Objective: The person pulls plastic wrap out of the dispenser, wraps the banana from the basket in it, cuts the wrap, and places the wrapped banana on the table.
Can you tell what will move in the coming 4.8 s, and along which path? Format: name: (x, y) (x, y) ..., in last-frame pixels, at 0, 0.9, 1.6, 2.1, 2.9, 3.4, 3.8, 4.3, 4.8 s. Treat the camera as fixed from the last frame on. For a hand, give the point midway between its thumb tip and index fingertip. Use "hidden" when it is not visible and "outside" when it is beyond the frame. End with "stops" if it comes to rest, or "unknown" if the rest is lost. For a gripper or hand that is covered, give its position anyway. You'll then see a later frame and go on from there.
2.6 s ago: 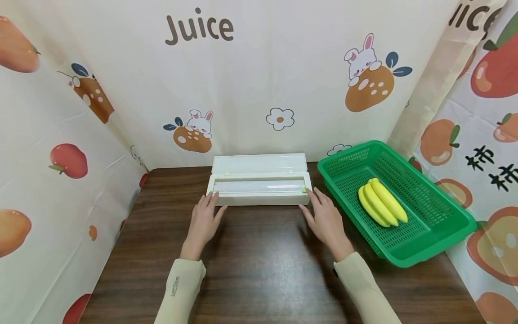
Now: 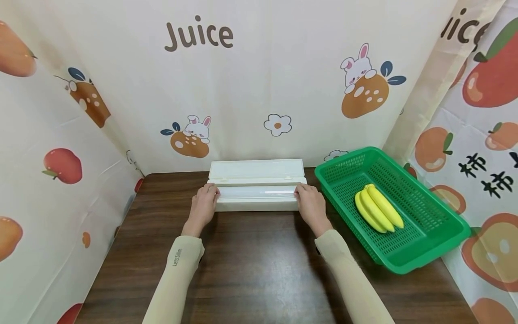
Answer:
left hand: (217, 196) (217, 194) (216, 196) (215, 194) (213, 192) (213, 190) (212, 190) (210, 187) (208, 184)
right hand: (296, 195) (295, 193) (296, 193) (297, 192) (298, 191) (298, 190) (299, 189) (298, 187) (299, 184)

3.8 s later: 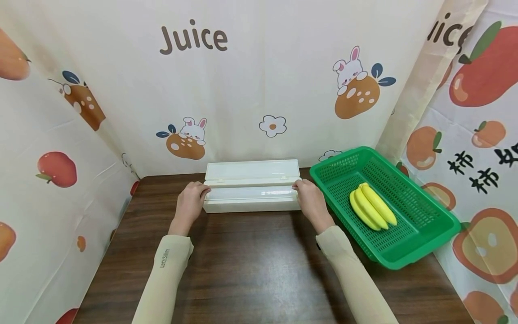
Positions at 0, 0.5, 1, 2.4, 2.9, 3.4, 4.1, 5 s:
clear plastic wrap: (252, 193) (251, 192) (251, 191) (250, 186) (250, 185) (250, 184) (249, 182) (249, 178)
left hand: (208, 191) (206, 189) (205, 185) (201, 181) (199, 180) (197, 177) (194, 174) (189, 169)
right hand: (295, 188) (294, 186) (295, 184) (296, 178) (297, 177) (297, 174) (298, 171) (299, 163)

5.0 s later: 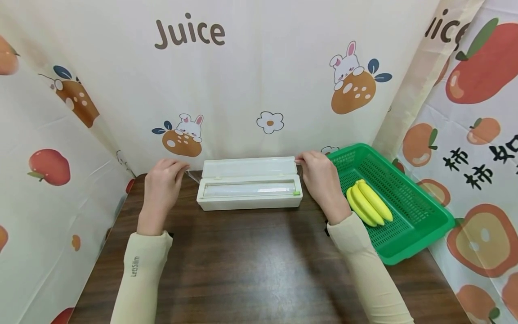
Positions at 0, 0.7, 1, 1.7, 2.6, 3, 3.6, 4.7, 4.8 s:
clear plastic wrap: (246, 176) (246, 173) (245, 173) (244, 169) (242, 165) (241, 162) (240, 160) (240, 194) (241, 200)
left hand: (185, 166) (182, 162) (180, 159) (175, 154) (169, 144) (166, 142) (160, 135) (158, 202) (162, 217)
right hand: (297, 160) (298, 156) (299, 154) (300, 147) (299, 138) (298, 133) (300, 127) (305, 195) (303, 206)

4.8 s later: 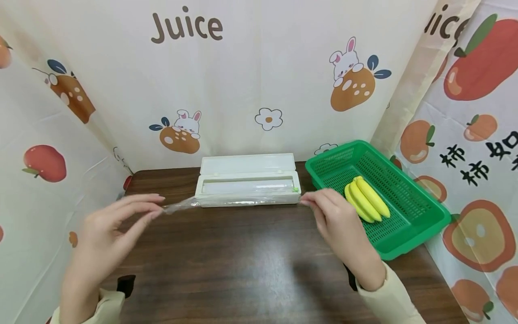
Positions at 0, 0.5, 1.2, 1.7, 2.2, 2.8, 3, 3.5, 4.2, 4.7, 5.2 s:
clear plastic wrap: (240, 197) (243, 231) (248, 244) (248, 244) (249, 244) stops
left hand: (160, 214) (175, 270) (195, 290) (206, 289) (206, 299) (204, 305) (202, 304) (197, 307) (192, 307) (204, 254) (202, 216)
right hand: (302, 203) (297, 263) (300, 301) (298, 301) (294, 307) (295, 306) (296, 309) (301, 310) (300, 314) (302, 297) (306, 268)

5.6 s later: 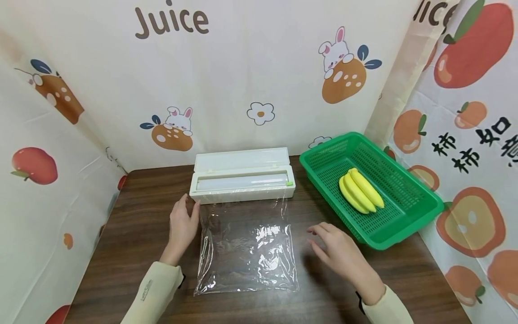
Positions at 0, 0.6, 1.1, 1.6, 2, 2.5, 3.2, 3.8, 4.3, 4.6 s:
left hand: (190, 199) (188, 191) (192, 191) (194, 192) (199, 191) stops
right hand: (309, 239) (330, 214) (350, 196) (358, 174) (361, 163) (362, 158) (364, 159) (362, 166) (362, 173) (361, 176)

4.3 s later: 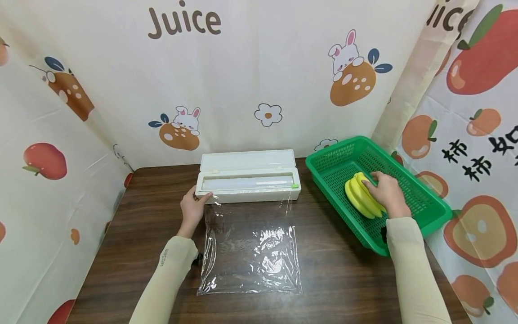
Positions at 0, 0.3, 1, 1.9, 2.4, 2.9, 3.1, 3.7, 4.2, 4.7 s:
yellow banana bunch: (364, 196) (364, 196) (363, 196) (364, 193) (364, 190) (362, 184) (362, 183) (358, 178) (356, 173) (351, 171)
right hand: (369, 177) (368, 180) (366, 188) (367, 184) (368, 180) (369, 174) (369, 172) (365, 169) (363, 166) (359, 164)

